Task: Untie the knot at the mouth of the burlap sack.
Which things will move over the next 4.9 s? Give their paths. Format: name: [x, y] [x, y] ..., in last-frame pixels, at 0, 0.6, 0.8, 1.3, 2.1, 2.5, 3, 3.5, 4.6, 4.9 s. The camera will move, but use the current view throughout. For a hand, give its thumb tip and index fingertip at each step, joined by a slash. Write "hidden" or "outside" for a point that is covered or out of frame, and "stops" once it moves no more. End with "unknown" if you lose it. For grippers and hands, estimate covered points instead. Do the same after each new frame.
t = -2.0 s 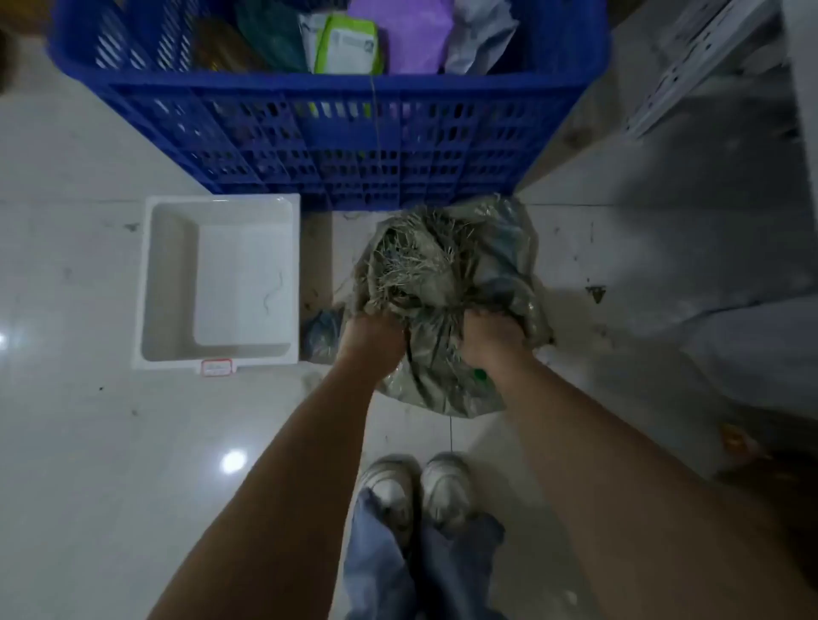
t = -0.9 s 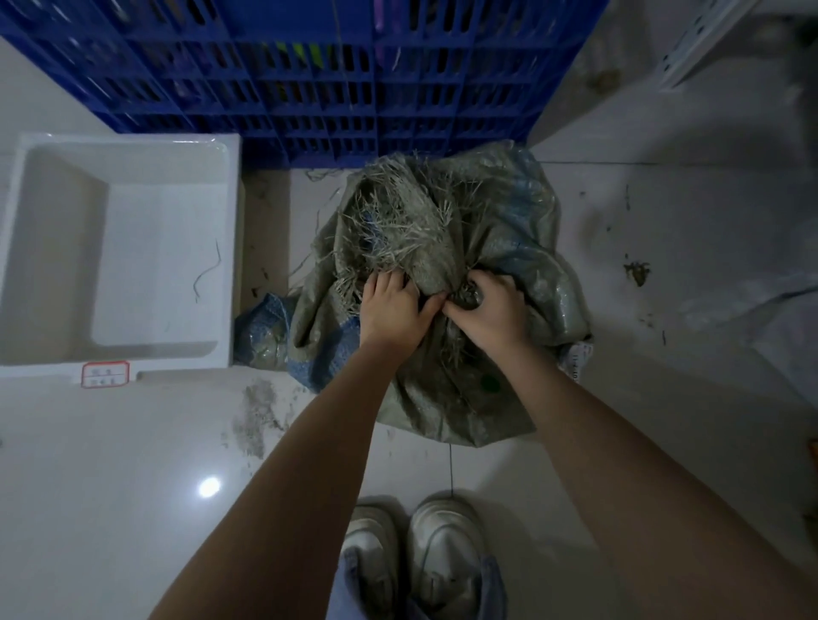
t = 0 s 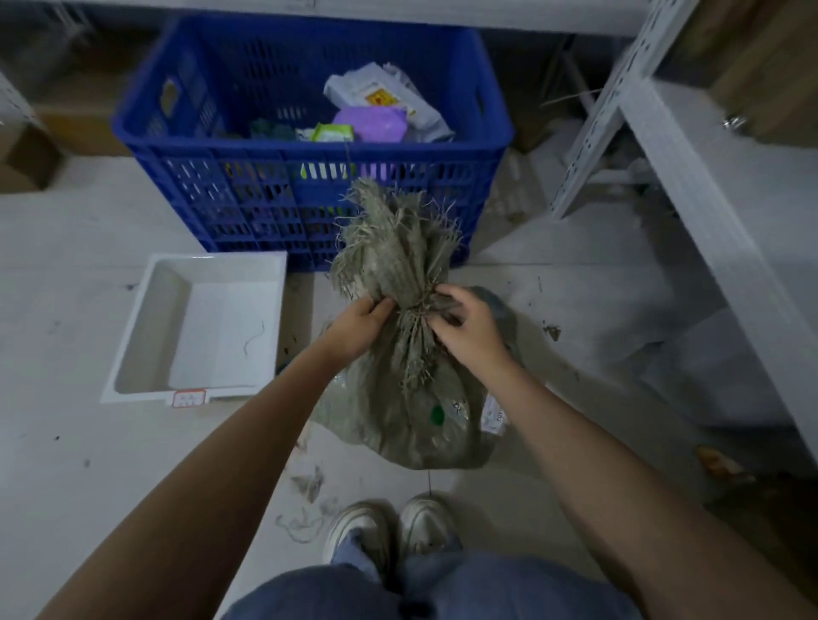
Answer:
gray-green woven burlap sack: [409, 358] [404, 306] [404, 297] [388, 327] [404, 329] [408, 341] [406, 341] [414, 345] stops
thin pale tie string: [417, 308] [414, 209] [433, 200] [414, 226] [420, 218] [422, 226] [410, 227] [432, 227] [430, 231] [427, 235]
left hand: [394, 295]/[402, 295] [386, 162]/[407, 157] [422, 196]/[415, 177] [403, 219]/[375, 229] [409, 221]/[407, 175] [413, 242]/[429, 203] [400, 234]/[411, 219] [422, 234]/[427, 222] [422, 236]/[427, 230] [420, 240]/[423, 234]
right hand: [426, 315]/[429, 289] [422, 220]/[436, 200] [437, 218]/[451, 193] [429, 226]/[434, 218] [432, 222]/[430, 210] [432, 229]/[427, 221] [415, 231]/[410, 219] [443, 229]/[437, 226] [434, 239]/[432, 221] [434, 238]/[432, 231]

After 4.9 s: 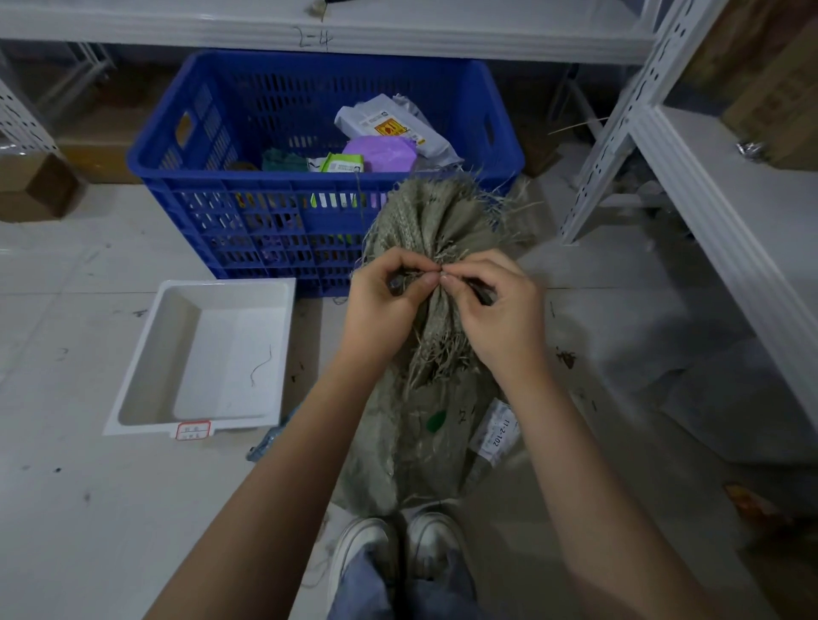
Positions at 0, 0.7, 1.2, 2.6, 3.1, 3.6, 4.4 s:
gray-green woven burlap sack: [428, 377] [432, 376] [435, 378] [431, 365] [422, 318] [420, 378] [412, 372]
thin pale tie string: [441, 270] [452, 266] [441, 270] [451, 252] [459, 231] [418, 311] [312, 276]
left hand: [434, 274]/[437, 269] [445, 271]/[450, 262] [425, 275]/[429, 276] [430, 251]/[436, 259] [438, 228]/[443, 229] [399, 311]/[403, 319] [313, 283]/[327, 289]
right hand: [448, 273]/[446, 266] [456, 272]/[454, 258] [456, 270]/[453, 265] [457, 266]/[475, 250] [443, 247]/[474, 214] [418, 326]/[441, 307] [430, 314]/[434, 314]

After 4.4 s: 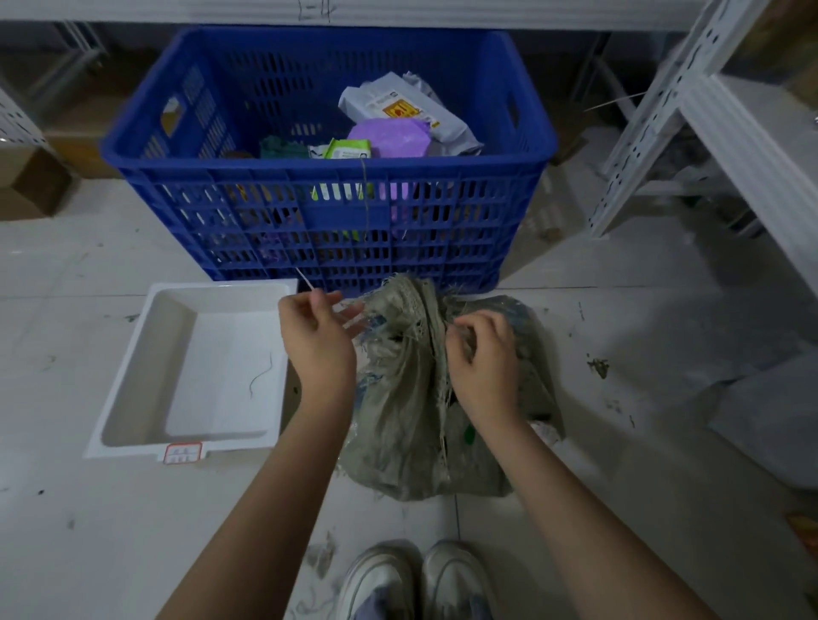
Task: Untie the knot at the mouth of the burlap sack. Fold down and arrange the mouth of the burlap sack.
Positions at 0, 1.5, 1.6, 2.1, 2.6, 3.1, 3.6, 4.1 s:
gray-green woven burlap sack: [428, 390] [372, 374] [372, 374] [372, 374] [372, 374] [444, 385] [441, 389] [464, 331]
thin pale tie string: [308, 283] [231, 391] [238, 397] [248, 380] [259, 376] [272, 372] [272, 372] hidden
left hand: [311, 291]/[327, 298] [214, 407]/[223, 406] [221, 411]/[225, 405] [216, 417]/[220, 413] [279, 355]/[280, 362] [416, 298]/[407, 319] [431, 328]/[426, 313] [451, 246]/[436, 211]
right hand: [450, 325]/[454, 325] [246, 391]/[247, 392] [247, 402]/[249, 399] [258, 395]/[258, 391] [307, 308]/[320, 326] [473, 293]/[475, 304] [435, 317]/[446, 319] [474, 210]/[490, 194]

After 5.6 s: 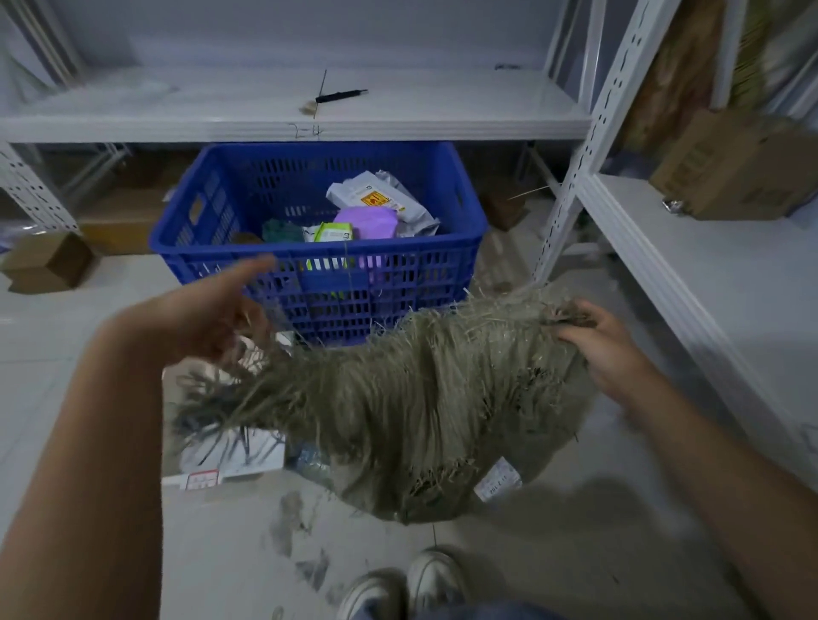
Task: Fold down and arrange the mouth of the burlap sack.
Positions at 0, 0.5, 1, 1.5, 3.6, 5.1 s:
gray-green woven burlap sack: [422, 403] [434, 408] [428, 411] [409, 422] [436, 458] [409, 463]
left hand: [278, 269]/[263, 341] [467, 335]/[439, 348] [419, 308]/[424, 315] [404, 309]/[398, 308] [314, 381]/[267, 359] [379, 380]/[380, 396]
right hand: [540, 327]/[542, 307] [535, 291]/[518, 280] [477, 289]/[491, 305] [457, 329]/[446, 333] [545, 368]/[547, 385] [424, 454]/[456, 417]

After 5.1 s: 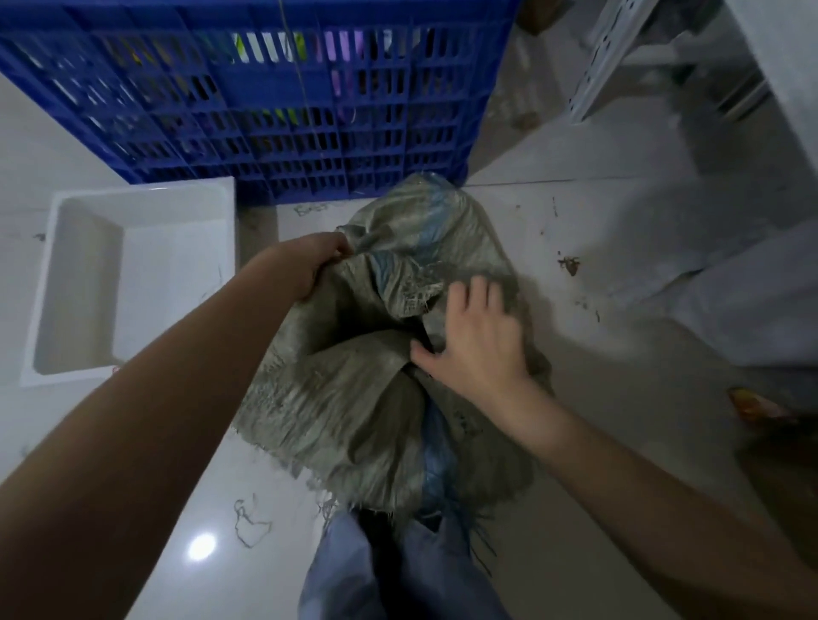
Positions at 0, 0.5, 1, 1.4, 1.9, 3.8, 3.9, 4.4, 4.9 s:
gray-green woven burlap sack: [396, 358] [388, 352] [392, 335] [404, 341] [399, 361] [401, 351] [404, 349] [402, 349] [394, 355]
left hand: [353, 246]/[356, 268] [399, 407]/[355, 359] [351, 362]/[355, 344] [288, 362]/[310, 356] [330, 397]/[260, 376] [287, 268]/[313, 292] [272, 266]/[280, 292] [389, 398]/[394, 360] [313, 398]/[338, 384]
right hand: [417, 344]/[463, 297] [410, 414]/[412, 354] [519, 323]/[512, 310] [540, 367]/[548, 354] [442, 411]/[473, 357] [528, 286]/[509, 296] [551, 262]/[541, 264] [452, 442]/[438, 392] [485, 431]/[456, 402]

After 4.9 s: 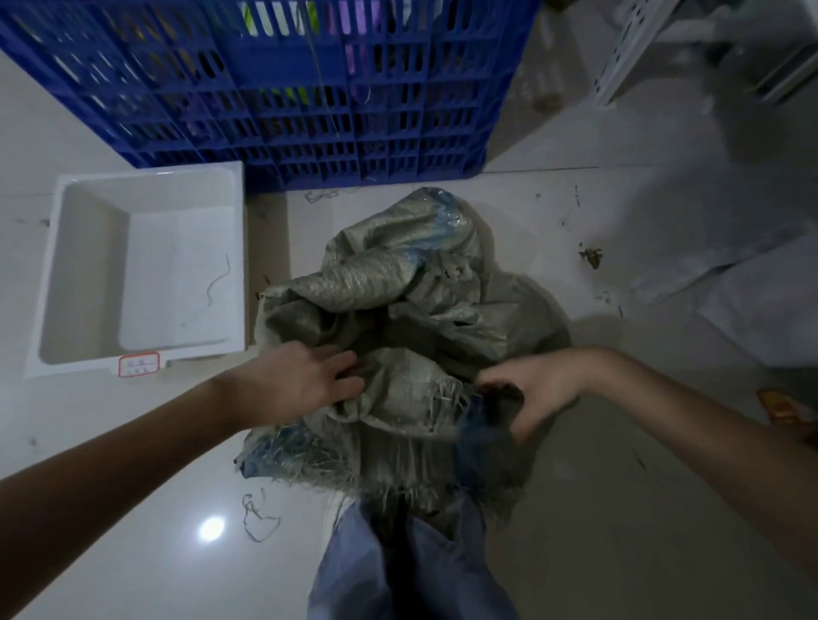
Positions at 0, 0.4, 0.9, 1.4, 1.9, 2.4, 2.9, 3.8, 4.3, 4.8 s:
gray-green woven burlap sack: [409, 352] [407, 355] [416, 360] [410, 302] [415, 315] [413, 312] [409, 332] [408, 341] [401, 331] [412, 302]
left hand: [324, 395]/[350, 382] [376, 427]/[375, 368] [327, 505]/[357, 422] [323, 332]/[366, 309] [374, 363]/[371, 337] [358, 262]/[371, 235] [326, 225]/[328, 233] [372, 327]/[327, 298] [324, 306]/[289, 255] [290, 285]/[316, 275]
right hand: [505, 434]/[472, 401] [485, 408]/[453, 382] [492, 495]/[435, 410] [512, 325]/[499, 326] [458, 317]/[486, 261] [473, 270]/[472, 237] [474, 254]/[476, 260] [429, 309]/[495, 267] [459, 289]/[472, 281] [522, 275]/[505, 273]

